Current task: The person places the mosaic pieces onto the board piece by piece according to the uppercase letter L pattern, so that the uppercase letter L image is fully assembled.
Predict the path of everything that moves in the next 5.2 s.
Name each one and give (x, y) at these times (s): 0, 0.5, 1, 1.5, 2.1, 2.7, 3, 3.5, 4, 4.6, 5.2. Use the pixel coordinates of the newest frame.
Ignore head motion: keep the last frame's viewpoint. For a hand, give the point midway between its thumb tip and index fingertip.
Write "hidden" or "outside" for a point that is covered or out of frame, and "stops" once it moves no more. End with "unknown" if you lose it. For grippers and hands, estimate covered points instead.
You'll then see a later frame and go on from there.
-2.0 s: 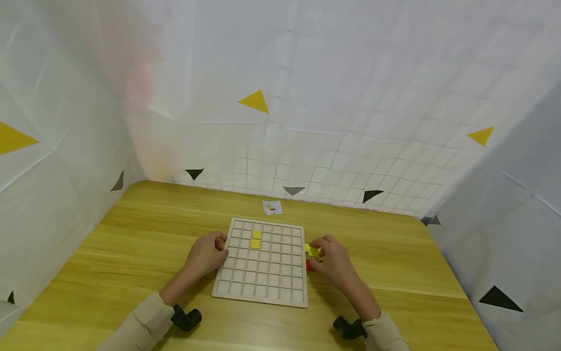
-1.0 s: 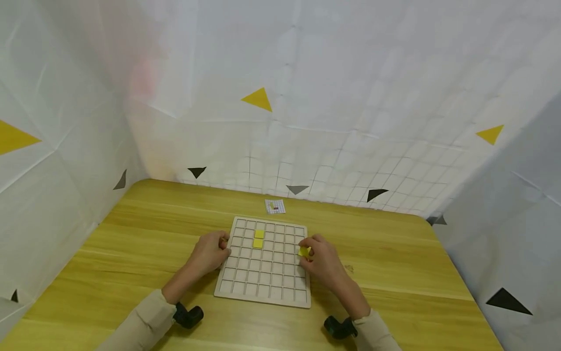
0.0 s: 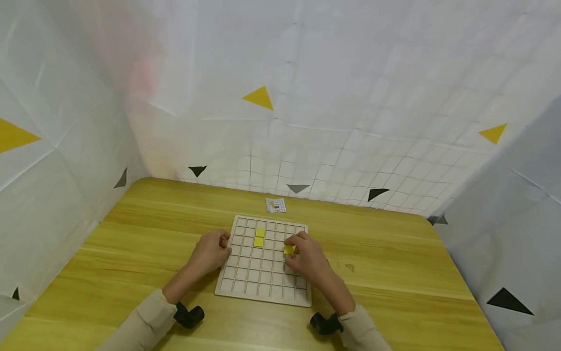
yellow square mosaic tile: (289, 251) (283, 251) (275, 250) (269, 252) (261, 251) stops
right hand: (292, 251) (286, 252) (279, 252) (272, 253) (264, 253) (260, 252) (260, 252) (260, 252) (261, 253) (273, 255) (280, 255)

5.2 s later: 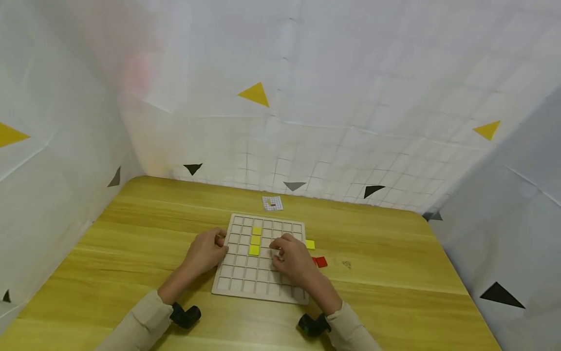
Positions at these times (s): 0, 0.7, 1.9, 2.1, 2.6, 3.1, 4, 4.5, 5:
right hand: (277, 253) (291, 251) (316, 246) (317, 245) (316, 246) (314, 245) stops

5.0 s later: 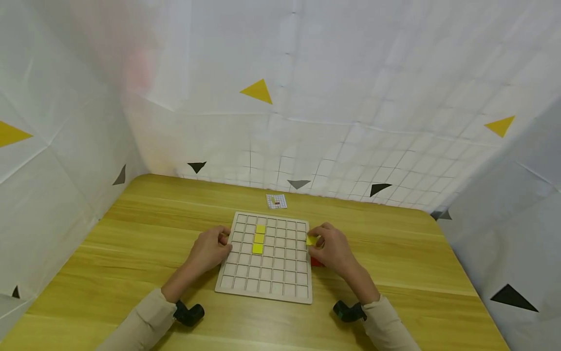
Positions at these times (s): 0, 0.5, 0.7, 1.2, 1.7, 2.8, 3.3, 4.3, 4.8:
yellow square mosaic tile: (311, 241) (303, 243) (300, 244) (294, 246) (289, 250) (276, 253) (271, 255) (260, 256) (257, 257)
right hand: (315, 242) (308, 245) (304, 246) (298, 249) (293, 252) (281, 254) (274, 257) (263, 258) (260, 260)

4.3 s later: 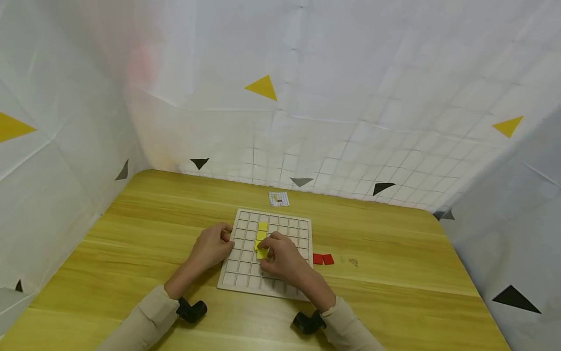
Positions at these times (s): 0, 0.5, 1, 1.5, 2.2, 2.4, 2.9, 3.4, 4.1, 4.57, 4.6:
right hand: (265, 256) (263, 258) (261, 258) (261, 258) (266, 264) (268, 265) (278, 267) (286, 269) (300, 270) (314, 271) (315, 271)

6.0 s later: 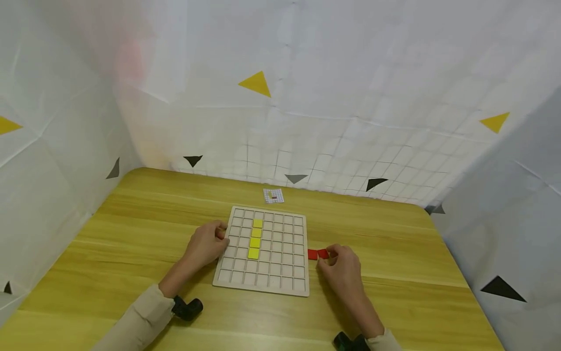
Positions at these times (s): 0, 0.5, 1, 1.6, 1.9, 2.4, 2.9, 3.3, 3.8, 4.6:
red square mosaic tile: (323, 253) (324, 253) (325, 252) (327, 253) (326, 252) (324, 248) (317, 246) (309, 247) (300, 247) (287, 247)
right hand: (329, 256) (327, 253) (329, 253) (331, 253) (330, 251) (325, 249) (319, 248) (311, 248) (303, 248) (289, 249)

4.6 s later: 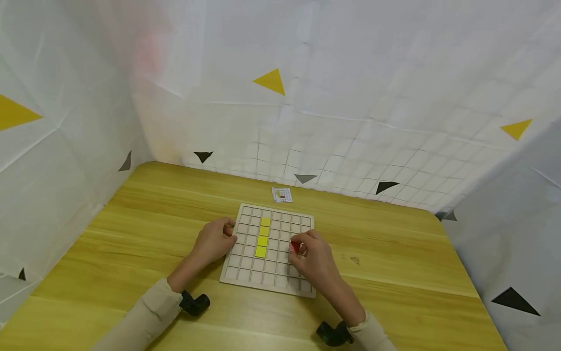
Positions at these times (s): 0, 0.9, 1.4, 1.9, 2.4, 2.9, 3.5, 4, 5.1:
red square mosaic tile: (295, 248) (281, 249) (276, 251) (272, 252) stops
right hand: (297, 249) (283, 249) (277, 251) (275, 254) (276, 255) (280, 254) (290, 254) (304, 254) (327, 258)

